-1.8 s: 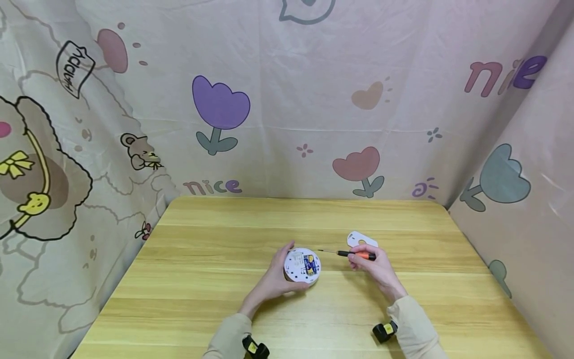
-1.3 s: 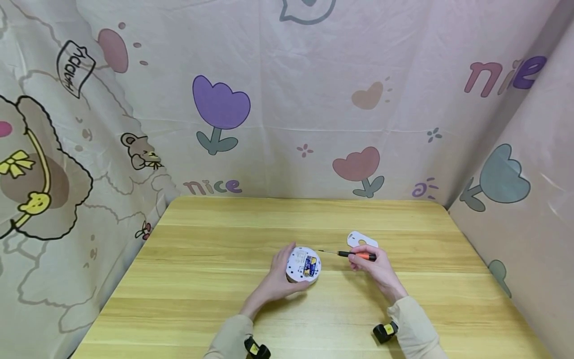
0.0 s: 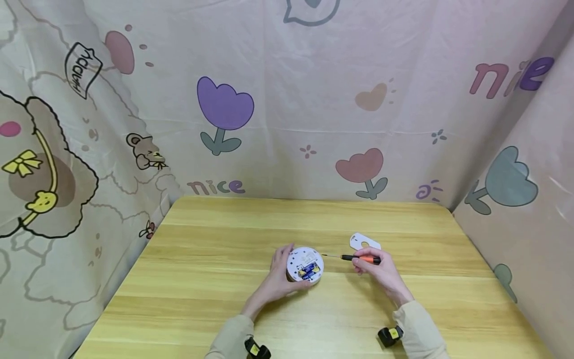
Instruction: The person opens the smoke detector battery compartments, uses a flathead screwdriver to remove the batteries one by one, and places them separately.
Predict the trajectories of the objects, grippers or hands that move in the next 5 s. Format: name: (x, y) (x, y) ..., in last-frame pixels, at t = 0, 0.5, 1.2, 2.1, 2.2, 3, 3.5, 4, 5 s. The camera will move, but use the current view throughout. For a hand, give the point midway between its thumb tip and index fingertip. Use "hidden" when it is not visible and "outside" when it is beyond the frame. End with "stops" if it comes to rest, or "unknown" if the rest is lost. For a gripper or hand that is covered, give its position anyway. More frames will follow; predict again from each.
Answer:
black and orange screwdriver: (357, 258) (357, 259) (350, 259) (343, 258) (343, 258) (340, 260) (339, 261) (340, 261) (348, 259)
right hand: (349, 262) (350, 263) (344, 264) (337, 264) (336, 264) (335, 265) (334, 265) (336, 265) (345, 262)

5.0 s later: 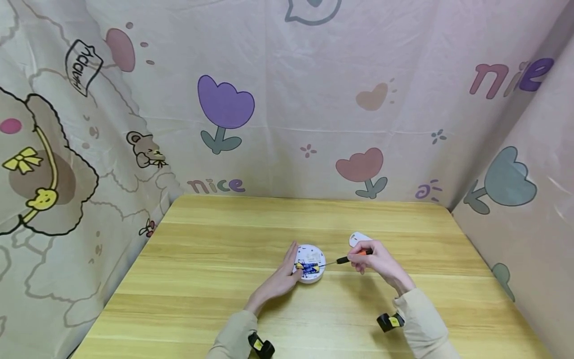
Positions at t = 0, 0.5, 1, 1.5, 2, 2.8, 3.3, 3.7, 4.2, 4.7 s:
black and orange screwdriver: (348, 258) (351, 258) (353, 260) (356, 259) (360, 258) (359, 258) (361, 260) (359, 261) stops
right hand: (344, 261) (346, 262) (347, 262) (350, 261) (354, 260) (356, 265) (357, 268) (355, 268) stops

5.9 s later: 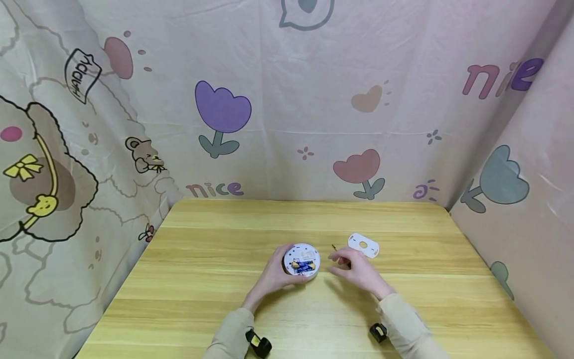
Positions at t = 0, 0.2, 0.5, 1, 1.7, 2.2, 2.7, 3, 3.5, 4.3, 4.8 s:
blue and yellow battery: (305, 267) (305, 268) (306, 268) (307, 268) (311, 267) (331, 257) (359, 249) (373, 248) (388, 246) stops
right hand: (324, 268) (315, 270) (308, 271) (307, 272) (312, 269) (333, 259) (362, 254) (376, 253) (391, 252) stops

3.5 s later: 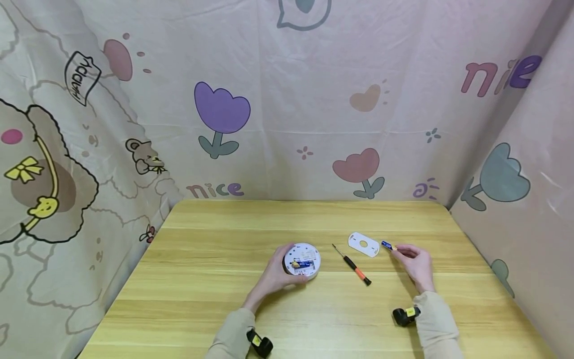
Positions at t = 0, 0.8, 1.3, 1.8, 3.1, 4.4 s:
right hand: (391, 251) (393, 255) (394, 252) (381, 248) (307, 267) (297, 270)

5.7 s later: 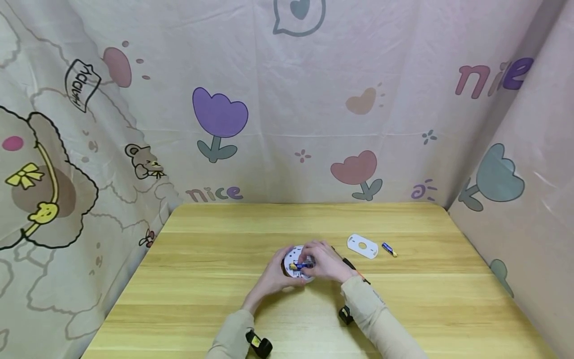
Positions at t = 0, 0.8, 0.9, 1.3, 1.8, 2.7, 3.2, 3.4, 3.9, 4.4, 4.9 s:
blue and yellow battery: (300, 266) (298, 267) (298, 267) (301, 261) (311, 255) (363, 241) (395, 238) (399, 239) (397, 245) stops
right hand: (295, 272) (292, 273) (292, 273) (295, 269) (303, 262) (358, 246) (390, 241) (396, 242) stops

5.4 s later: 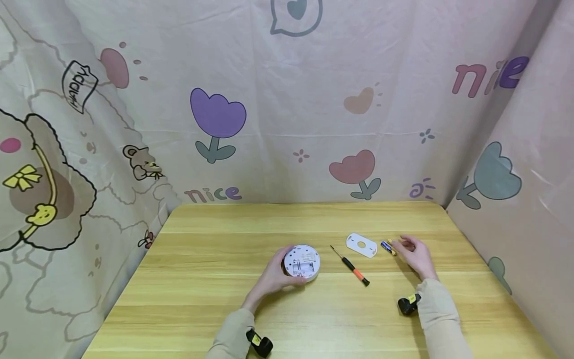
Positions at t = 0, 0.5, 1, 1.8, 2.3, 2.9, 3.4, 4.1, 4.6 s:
right hand: (394, 241) (386, 239) (377, 240) (363, 244) (357, 248) (356, 248) (357, 248) (361, 251) (364, 260)

